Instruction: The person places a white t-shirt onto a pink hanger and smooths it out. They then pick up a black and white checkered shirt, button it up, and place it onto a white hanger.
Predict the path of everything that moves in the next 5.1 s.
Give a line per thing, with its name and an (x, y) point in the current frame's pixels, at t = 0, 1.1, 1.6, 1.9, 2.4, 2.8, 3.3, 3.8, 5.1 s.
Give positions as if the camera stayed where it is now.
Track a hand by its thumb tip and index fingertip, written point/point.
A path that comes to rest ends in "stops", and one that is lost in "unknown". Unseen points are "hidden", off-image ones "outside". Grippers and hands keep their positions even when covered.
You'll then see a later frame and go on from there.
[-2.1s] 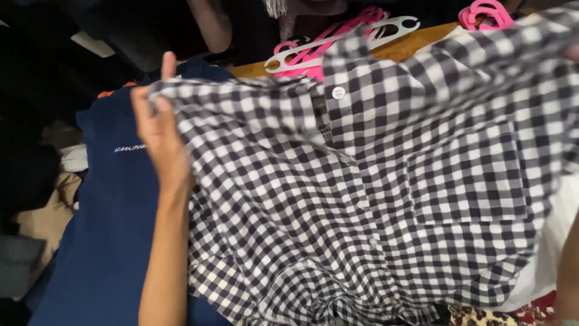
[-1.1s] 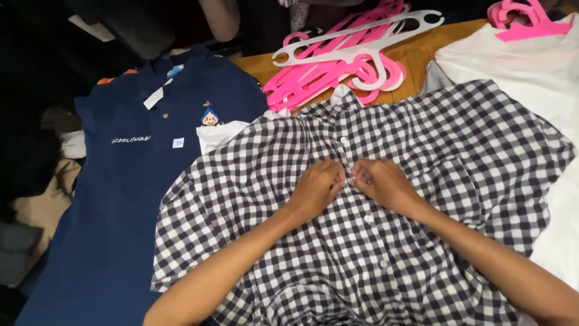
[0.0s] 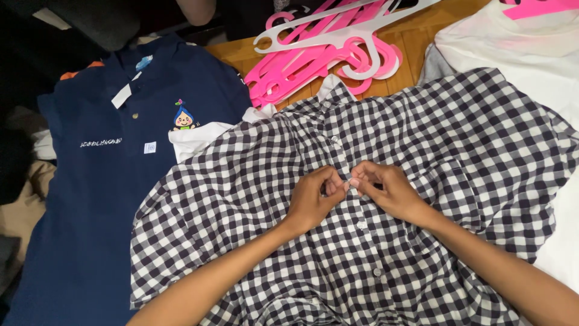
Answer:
black and white checkered shirt: (355, 204) (353, 208) (353, 208) (340, 188) (332, 187) (331, 183) (331, 185) stops
left hand: (349, 189)/(341, 192) (265, 149)/(237, 115) (233, 148)/(225, 150) (162, 78)/(168, 69) (272, 136)/(269, 125) (312, 176)/(315, 161) (322, 173)/(321, 166) (322, 170)/(321, 168) (325, 172)/(326, 166)
right hand: (354, 183)/(351, 182) (411, 118)/(411, 93) (418, 116)/(413, 119) (454, 39)/(452, 44) (356, 160)/(351, 148) (334, 173)/(329, 162) (336, 174)/(335, 173) (392, 108)/(428, 72) (334, 171)/(330, 170)

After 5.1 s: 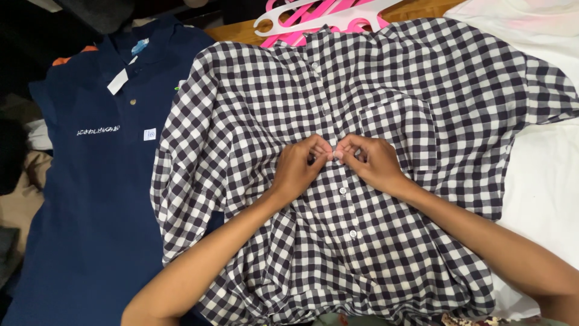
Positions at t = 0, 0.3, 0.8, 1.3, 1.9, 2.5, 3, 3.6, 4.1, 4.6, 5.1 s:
black and white checkered shirt: (339, 174) (339, 175) (336, 170) (337, 169) (344, 162) (342, 171) (343, 166) (341, 167) (343, 163) (342, 167) (343, 169)
left hand: (330, 159)/(332, 152) (324, 163)/(326, 142) (335, 206)/(333, 208) (339, 202)/(336, 202) (354, 209)/(350, 198) (352, 248)/(334, 255) (350, 204)/(351, 197) (353, 205)/(344, 206) (347, 193)/(344, 196) (351, 226)/(341, 222) (355, 217)/(355, 218)
right hand: (340, 158)/(335, 157) (347, 167)/(346, 165) (352, 201)/(350, 201) (351, 194)/(351, 197) (374, 144)/(370, 142) (375, 196)/(381, 199) (365, 199)/(364, 198) (364, 200)/(362, 204) (367, 174)/(363, 175) (370, 172)/(378, 183) (375, 200)/(374, 209)

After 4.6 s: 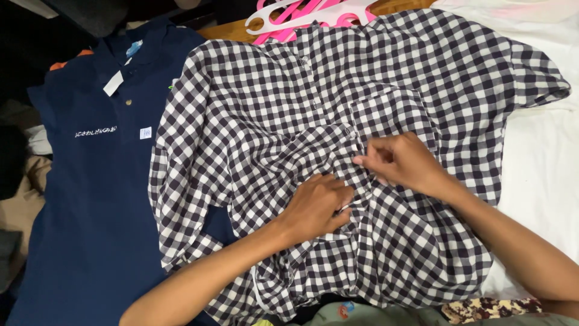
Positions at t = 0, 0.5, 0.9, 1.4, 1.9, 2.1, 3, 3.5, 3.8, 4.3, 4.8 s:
black and white checkered shirt: (337, 158) (337, 160) (336, 160) (336, 160) (337, 161) (337, 158) (343, 176) (331, 166) (329, 168) (335, 167) (337, 169)
left hand: (347, 216)/(337, 212) (350, 206)/(350, 207) (354, 203)/(355, 207) (356, 208)/(350, 208) (354, 211)/(358, 213) (354, 212)/(349, 190) (333, 174)/(337, 176) (305, 162)/(311, 174) (329, 234)/(304, 243) (311, 189)/(305, 164) (274, 164)/(260, 169)
right hand: (364, 162)/(372, 173) (369, 190)/(369, 198) (371, 194)/(367, 200) (371, 202)/(365, 206) (368, 200)/(361, 205) (361, 189)/(357, 194) (367, 178)/(345, 167) (360, 172)/(339, 178) (355, 175)/(344, 182) (422, 107)/(418, 101) (421, 104)/(432, 100)

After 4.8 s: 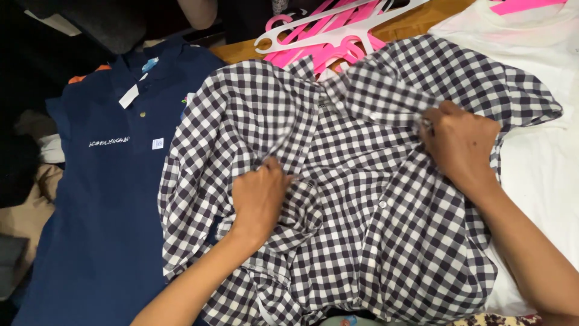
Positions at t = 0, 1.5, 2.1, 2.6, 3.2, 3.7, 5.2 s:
black and white checkered shirt: (339, 181) (351, 207) (344, 200) (344, 194) (346, 210) (345, 221) (349, 212)
white plastic hanger: (346, 32) (346, 32) (346, 28) (358, 25) (434, 77) (420, 112) (359, 107)
left hand: (278, 175)/(265, 180) (301, 178)/(294, 153) (274, 153)/(281, 136) (273, 146)/(285, 131) (268, 156)/(289, 133) (270, 162)/(298, 121) (278, 135)/(272, 108)
right hand: (419, 120)/(430, 117) (435, 90)/(441, 93) (379, 44)/(368, 29) (378, 27)/(371, 15) (468, 55)/(464, 39) (432, 100)/(443, 84) (363, 106)/(372, 91)

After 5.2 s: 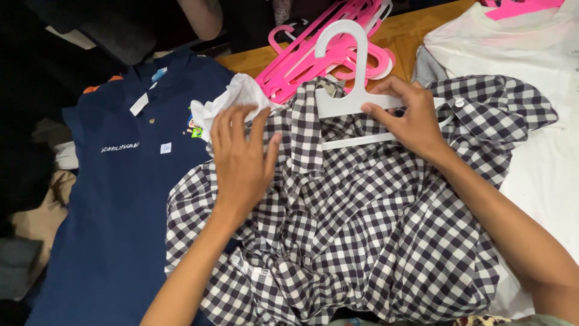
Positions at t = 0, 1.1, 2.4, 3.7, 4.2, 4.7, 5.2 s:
black and white checkered shirt: (348, 208) (351, 199) (340, 188) stops
white plastic hanger: (357, 109) (339, 108) (292, 80) stops
left hand: (279, 135)/(273, 110) (258, 123)/(250, 118) (300, 139)/(311, 116) (332, 183)/(316, 178) (323, 177)/(318, 179) (331, 168)/(329, 165) (334, 168)/(331, 166)
right hand: (362, 107)/(369, 93) (430, 96)/(428, 102) (369, 166)/(365, 158) (351, 170)/(355, 172) (346, 167)/(342, 163) (340, 161)/(334, 158) (340, 160)/(334, 155)

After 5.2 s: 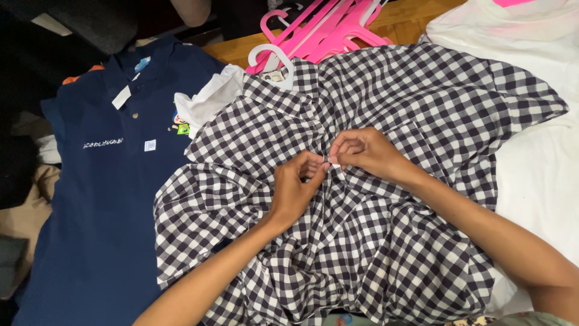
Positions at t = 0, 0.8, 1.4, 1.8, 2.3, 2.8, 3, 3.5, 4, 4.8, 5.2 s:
left hand: (329, 169)/(327, 166) (329, 172)/(323, 168) (331, 168)/(328, 159) (329, 165)/(325, 156) (330, 190)/(331, 180) (324, 181)/(318, 167) (323, 177)/(322, 176) (335, 179)/(334, 180) (340, 180)/(336, 179) (336, 179)/(333, 173) (337, 181)/(332, 174)
right hand: (336, 160)/(330, 155) (332, 164)/(328, 159) (332, 162)/(334, 158) (335, 148)/(330, 146) (345, 137)/(323, 121) (349, 171)/(356, 168) (361, 173)/(358, 159) (363, 165)/(362, 163) (346, 178)/(345, 180) (342, 171)/(338, 170) (337, 177)/(336, 174)

